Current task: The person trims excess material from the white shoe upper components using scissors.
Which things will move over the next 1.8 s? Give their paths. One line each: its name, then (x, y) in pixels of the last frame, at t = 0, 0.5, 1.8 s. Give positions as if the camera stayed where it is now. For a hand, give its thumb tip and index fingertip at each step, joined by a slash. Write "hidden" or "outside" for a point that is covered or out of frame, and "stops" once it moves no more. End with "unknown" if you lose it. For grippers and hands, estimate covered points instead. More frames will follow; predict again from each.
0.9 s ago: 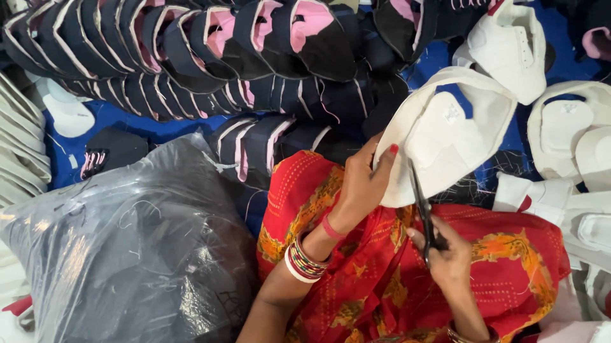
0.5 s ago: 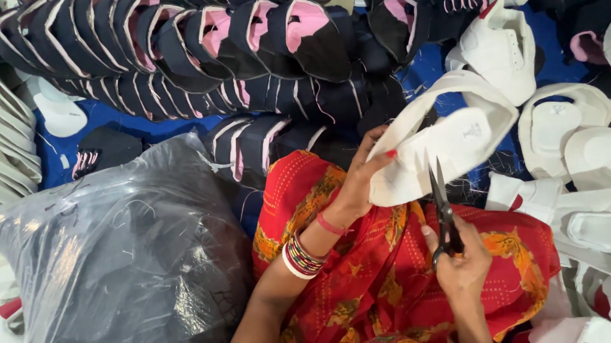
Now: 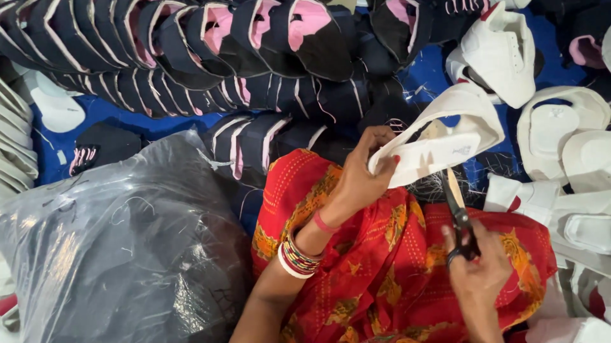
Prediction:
white shoe upper: (439, 139) (439, 160) (432, 191)
black-handled scissors: (459, 216) (467, 200) (477, 214)
left hand: (394, 158)/(392, 135) (399, 175)/(398, 143) (403, 165)/(402, 166)
right hand: (449, 231)/(472, 219) (491, 228)/(489, 201) (487, 224)/(491, 213)

